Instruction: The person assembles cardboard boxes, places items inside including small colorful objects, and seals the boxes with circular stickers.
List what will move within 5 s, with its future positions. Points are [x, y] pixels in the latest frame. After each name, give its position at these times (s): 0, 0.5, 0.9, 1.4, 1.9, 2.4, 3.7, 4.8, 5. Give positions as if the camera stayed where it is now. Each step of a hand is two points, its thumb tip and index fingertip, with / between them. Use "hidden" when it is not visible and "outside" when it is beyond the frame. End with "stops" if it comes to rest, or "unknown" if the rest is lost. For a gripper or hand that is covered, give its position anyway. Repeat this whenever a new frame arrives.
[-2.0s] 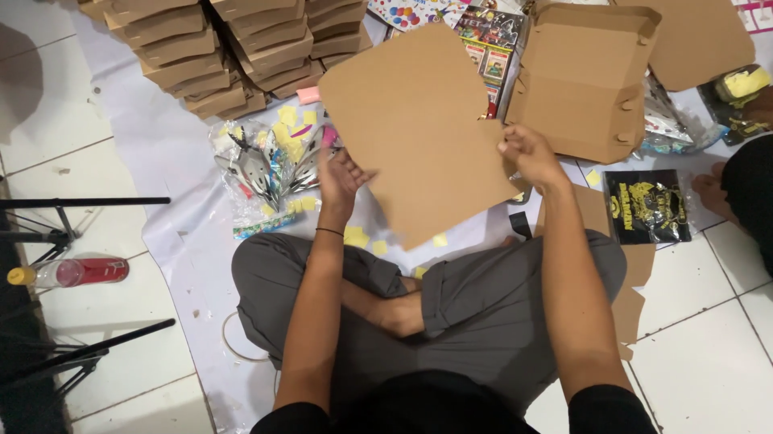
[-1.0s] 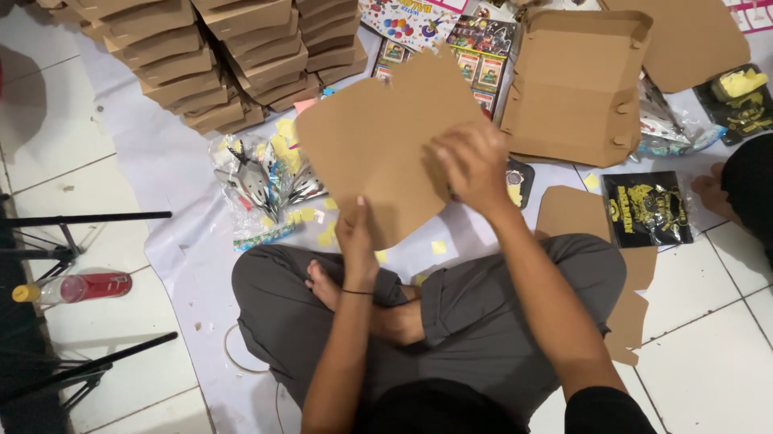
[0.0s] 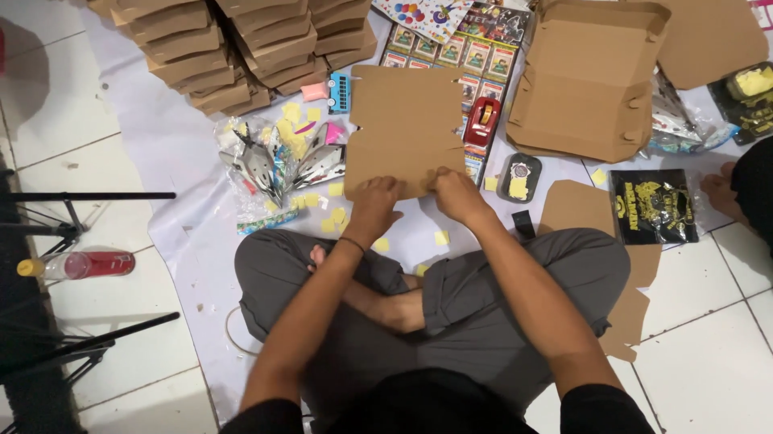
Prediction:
left hand: [398, 217]/[401, 187] [385, 178]/[389, 177] [411, 176]/[419, 168] [394, 175]/[401, 171] [366, 176]/[367, 179] [379, 186]/[368, 179] [362, 194]/[347, 173] [374, 195]/[377, 165] [374, 192]/[372, 169]
right hand: [438, 192]/[432, 191] [434, 181]/[427, 178] [434, 173]/[430, 168] [422, 175]/[424, 176] [440, 178]/[442, 178] [447, 187]/[452, 177] [453, 192]/[464, 175] [453, 194]/[445, 173] [461, 199]/[456, 175]

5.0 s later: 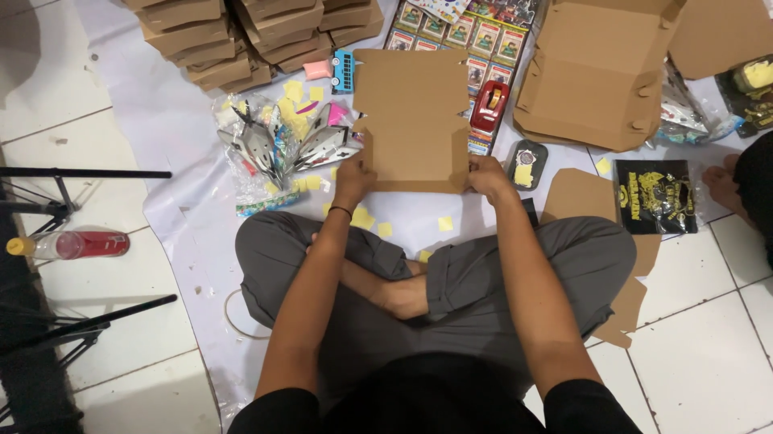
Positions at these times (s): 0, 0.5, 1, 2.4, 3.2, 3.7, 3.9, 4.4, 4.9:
brown die-cut cardboard box blank: [412, 122] [414, 121] [410, 120] [410, 125] [413, 137] [419, 135] [419, 138] [415, 146] [418, 136]
left hand: [372, 178]/[371, 153] [360, 183]/[358, 164] [363, 168]/[368, 156] [377, 146]/[376, 149] [376, 150]/[363, 148] [383, 150]/[381, 132] [368, 131]/[376, 134] [377, 134]/[384, 143] [378, 131]/[382, 143]
right hand: [460, 187]/[456, 162] [469, 182]/[465, 160] [470, 178]/[463, 154] [448, 155]/[448, 158] [456, 144]/[473, 144] [455, 133]/[459, 137] [475, 126]/[457, 142] [446, 141]/[447, 143] [461, 137]/[459, 141]

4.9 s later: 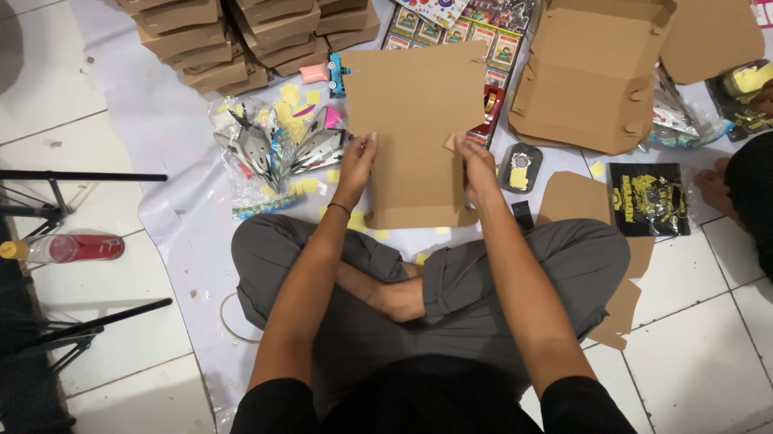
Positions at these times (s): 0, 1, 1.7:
brown die-cut cardboard box blank: [417, 137] [429, 203] [419, 232]
left hand: [377, 133]/[380, 144] [369, 177]/[371, 173] [381, 178]/[395, 164]
right hand: [460, 139]/[457, 142] [477, 164]/[472, 162] [454, 186]/[455, 184]

